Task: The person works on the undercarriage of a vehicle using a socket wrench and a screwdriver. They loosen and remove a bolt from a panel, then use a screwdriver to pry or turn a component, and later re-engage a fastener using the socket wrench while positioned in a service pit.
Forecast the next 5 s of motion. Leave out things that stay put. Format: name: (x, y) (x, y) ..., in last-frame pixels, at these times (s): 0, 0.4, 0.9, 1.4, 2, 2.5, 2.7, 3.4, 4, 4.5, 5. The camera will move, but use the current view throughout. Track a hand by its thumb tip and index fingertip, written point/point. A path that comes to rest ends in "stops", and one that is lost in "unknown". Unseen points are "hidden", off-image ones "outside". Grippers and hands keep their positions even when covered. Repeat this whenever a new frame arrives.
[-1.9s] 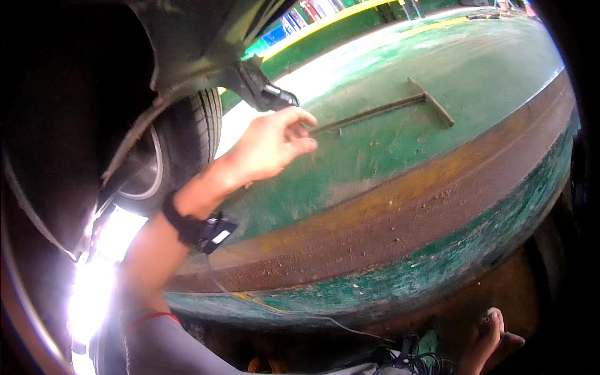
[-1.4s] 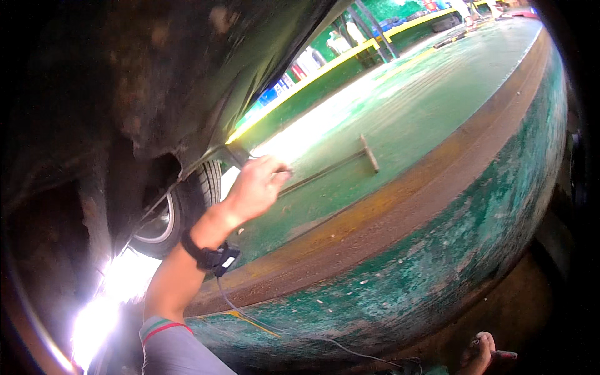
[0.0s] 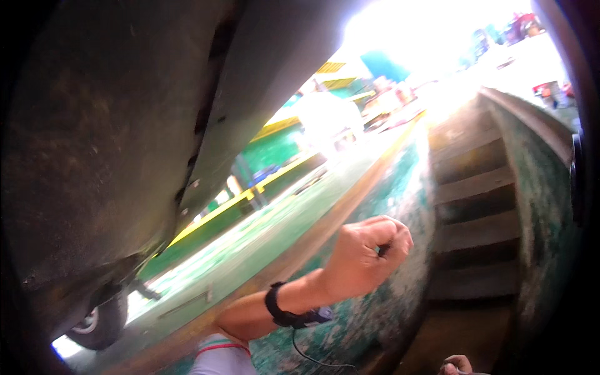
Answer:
left hand: (400, 237)/(394, 253) (518, 257)/(510, 268) (496, 355)/(502, 352) unknown
right hand: (449, 365)/(446, 362) (489, 366)/(488, 363) (495, 365)/(498, 357) unknown

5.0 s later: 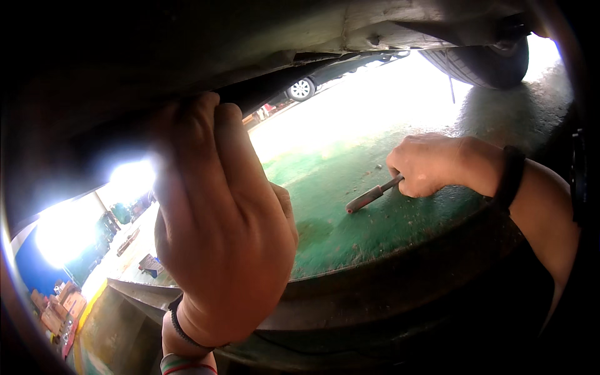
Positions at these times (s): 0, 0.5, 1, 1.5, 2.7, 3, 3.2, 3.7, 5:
socket wrench with red-and-black handle: (380, 190) (376, 187) (376, 187) (376, 186) (375, 185) (383, 183) (389, 181) (377, 179) (379, 178)
left hand: (228, 175)/(224, 106) (207, 174)/(217, 109) (212, 242)/(166, 177) (216, 122)/(194, 103) (196, 226)/(145, 173) (206, 225)/(145, 167) (225, 222)/(151, 154) (142, 286)/(63, 207) (93, 241)/(56, 191)

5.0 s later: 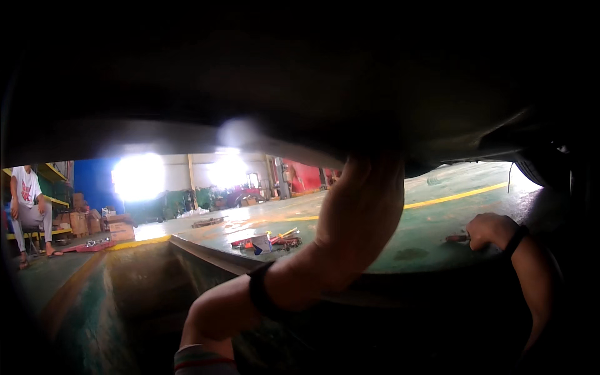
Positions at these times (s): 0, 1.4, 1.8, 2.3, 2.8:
socket wrench with red-and-black handle: (463, 238) (460, 227) (458, 223) (483, 271) (465, 314)
left hand: (384, 186)/(384, 160) (385, 200)/(377, 156) (389, 200)/(394, 150) (396, 202)/(394, 154) (354, 357)/(359, 341)
right hand: (477, 246)/(478, 241) (469, 237)/(475, 236) (467, 237)/(474, 236) (481, 289)/(493, 287) (462, 326)/(471, 328)

